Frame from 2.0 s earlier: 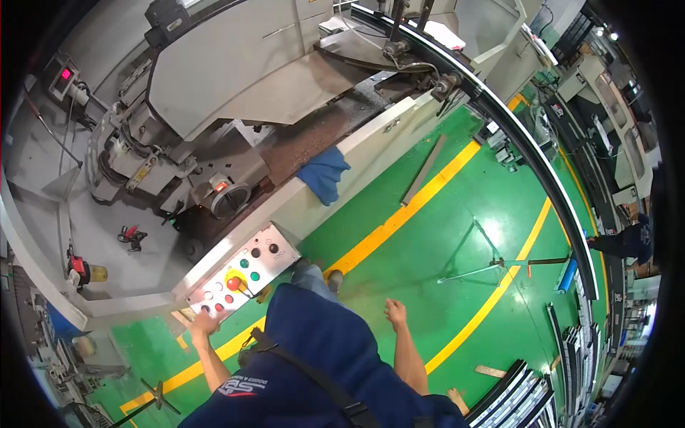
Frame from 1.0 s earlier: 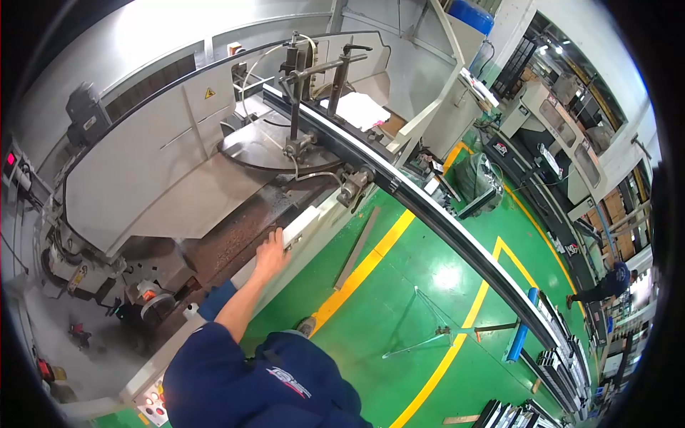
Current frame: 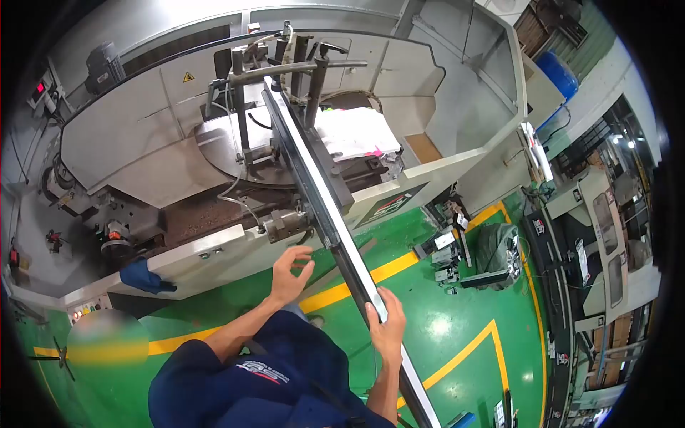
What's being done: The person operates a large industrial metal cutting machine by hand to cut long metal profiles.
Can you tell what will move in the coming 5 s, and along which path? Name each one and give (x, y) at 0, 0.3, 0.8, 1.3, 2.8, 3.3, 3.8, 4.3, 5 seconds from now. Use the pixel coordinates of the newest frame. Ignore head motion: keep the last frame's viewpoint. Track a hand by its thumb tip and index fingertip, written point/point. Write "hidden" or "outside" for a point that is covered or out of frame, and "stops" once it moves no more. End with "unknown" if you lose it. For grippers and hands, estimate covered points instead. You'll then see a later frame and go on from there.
long black metal profile with white film: (372, 305) (369, 303) (359, 286) (357, 280) (361, 310) (374, 338) (422, 424) (413, 412) (389, 398)
short black metal profile: (300, 177) (300, 183) (301, 180) (303, 185) (283, 197) stops
left hand: (310, 262)/(310, 249) (323, 226)/(322, 235) (329, 224)/(324, 228) (328, 232)/(322, 229) (337, 309)/(322, 287) (367, 263)/(345, 260) (370, 279)/(368, 279) (378, 285)/(373, 284) (390, 372)/(387, 363)
right hand: (369, 306)/(381, 291) (369, 301)/(384, 281) (360, 290)/(374, 274) (356, 283)/(369, 266) (381, 345)/(391, 322) (399, 395)/(415, 379) outside outside outside

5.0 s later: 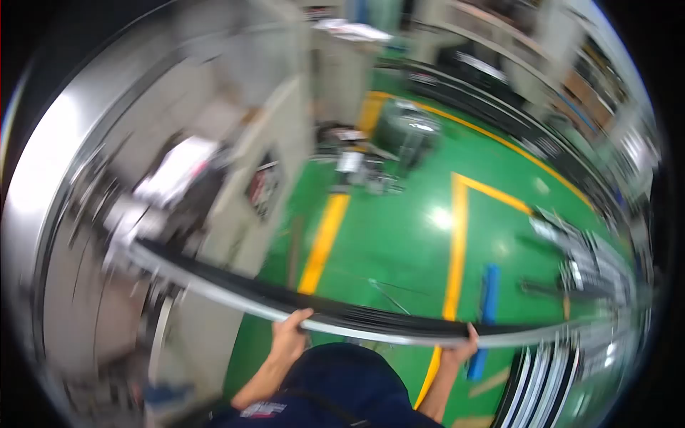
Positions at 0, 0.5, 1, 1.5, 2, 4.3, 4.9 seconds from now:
long black metal profile with white film: (375, 326) (265, 342) (248, 360) (261, 372) (266, 382) hidden hidden
left hand: (306, 312)/(301, 307) (131, 314)/(131, 294) (103, 326)/(106, 321) (111, 341)/(111, 335) (104, 348)/(113, 347) unknown
right hand: (472, 326)/(464, 322) (449, 304)/(442, 280) (432, 299)/(424, 273) (442, 305)/(433, 280) (461, 324)/(454, 300) unknown

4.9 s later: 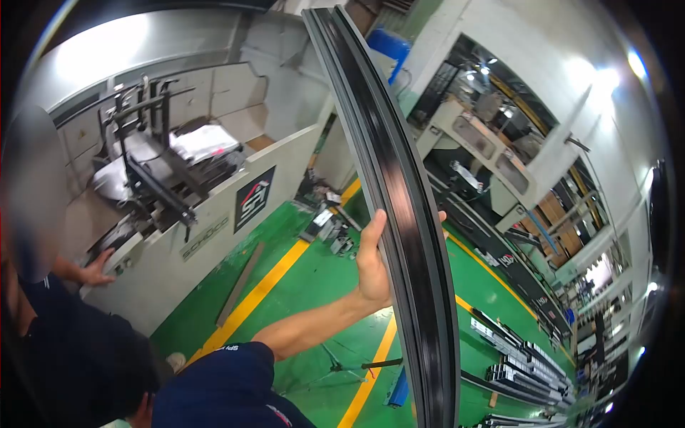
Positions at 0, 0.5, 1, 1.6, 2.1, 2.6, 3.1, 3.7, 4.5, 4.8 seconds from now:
long black metal profile with white film: hidden hidden hidden (291, 260) (278, 265) (265, 268) (268, 263) (261, 256) stops

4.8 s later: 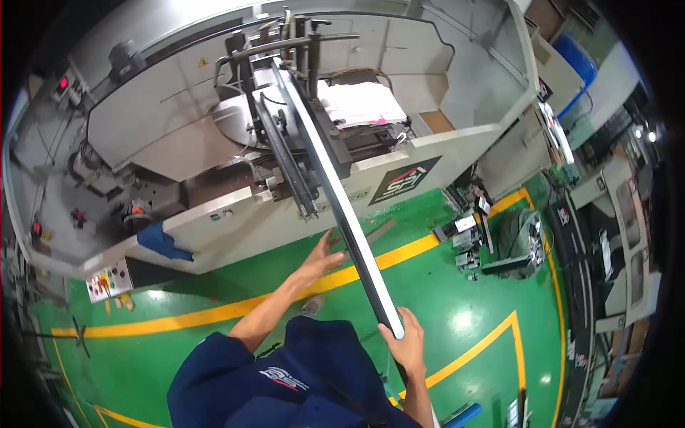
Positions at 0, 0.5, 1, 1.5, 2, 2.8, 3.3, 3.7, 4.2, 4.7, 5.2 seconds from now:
long black metal profile with white film: (380, 294) (386, 306) (379, 293) (379, 283) (387, 288) (400, 307) (388, 309) (382, 306) (381, 297) (380, 286) (377, 280)
left hand: (341, 250)/(332, 231) (323, 256)/(325, 249) (331, 215)/(359, 220) (340, 222)/(368, 232) (346, 235)/(378, 236) (376, 271)/(374, 273) (367, 256)/(359, 260) (361, 245)/(350, 244) (358, 239)/(345, 230) (363, 239)/(343, 219) (356, 222)/(336, 198)
right hand: (382, 326)/(401, 309) (386, 325)/(402, 312) (379, 328)/(398, 319) (387, 345)/(405, 335) (413, 376)/(428, 361) (437, 407)/(439, 393) (428, 389)/(424, 385) (422, 373)/(411, 376) (419, 355)/(406, 364) (414, 332)/(393, 352) (410, 314)/(389, 323)

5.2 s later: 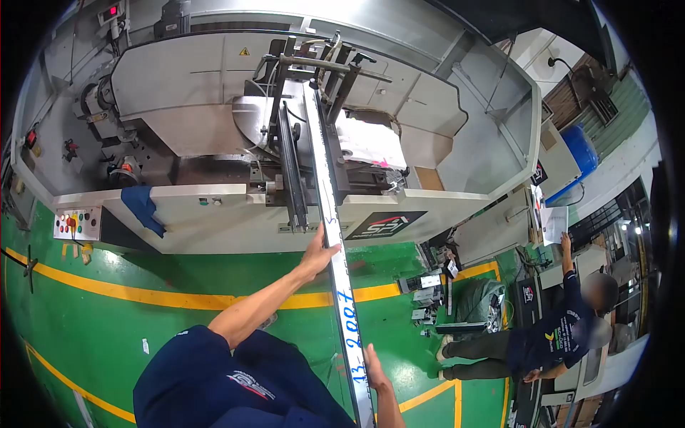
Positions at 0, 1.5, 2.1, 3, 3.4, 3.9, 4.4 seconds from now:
left hand: (339, 247)/(327, 220) (335, 222)/(318, 201) (335, 218)/(318, 197) (335, 220)/(317, 200) (335, 218)/(316, 198) (336, 217)/(318, 200) (277, 224)/(280, 222)
right hand: (368, 344)/(345, 350) (340, 333)/(347, 319) (341, 333)/(348, 315) (335, 341)/(348, 319) (335, 338)/(349, 317) (335, 338)/(350, 316) (335, 314)/(366, 285)

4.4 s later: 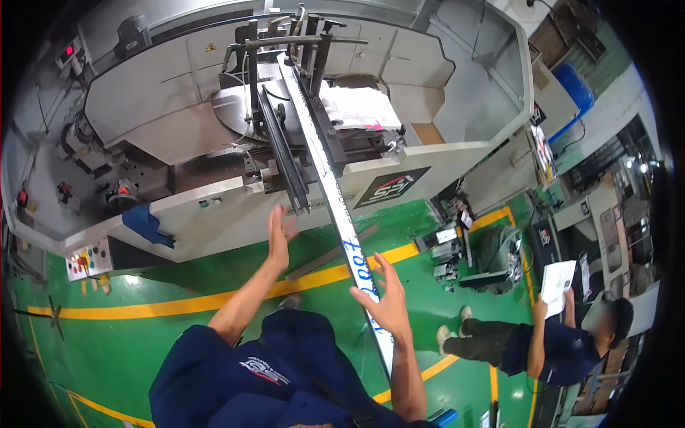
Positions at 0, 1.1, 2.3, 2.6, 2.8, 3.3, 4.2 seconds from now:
long black metal profile with white film: (364, 284) (364, 280) (364, 280) (364, 280) (364, 280) (364, 280) (355, 261)
short black metal profile: (283, 150) (312, 243) (328, 238) (324, 223) (321, 204) (310, 171) (302, 147)
left hand: (279, 210)/(282, 206) (320, 243)/(317, 231) (323, 211)/(325, 215) (312, 195)/(318, 199) (309, 184)/(315, 187) (321, 202)/(318, 201) (316, 181)/(314, 188)
right hand: (353, 292)/(379, 256) (333, 327)/(347, 308) (357, 322)/(358, 315) (348, 307)/(348, 296) (341, 287)/(344, 275) (324, 258)/(328, 246) (358, 310)/(380, 297)

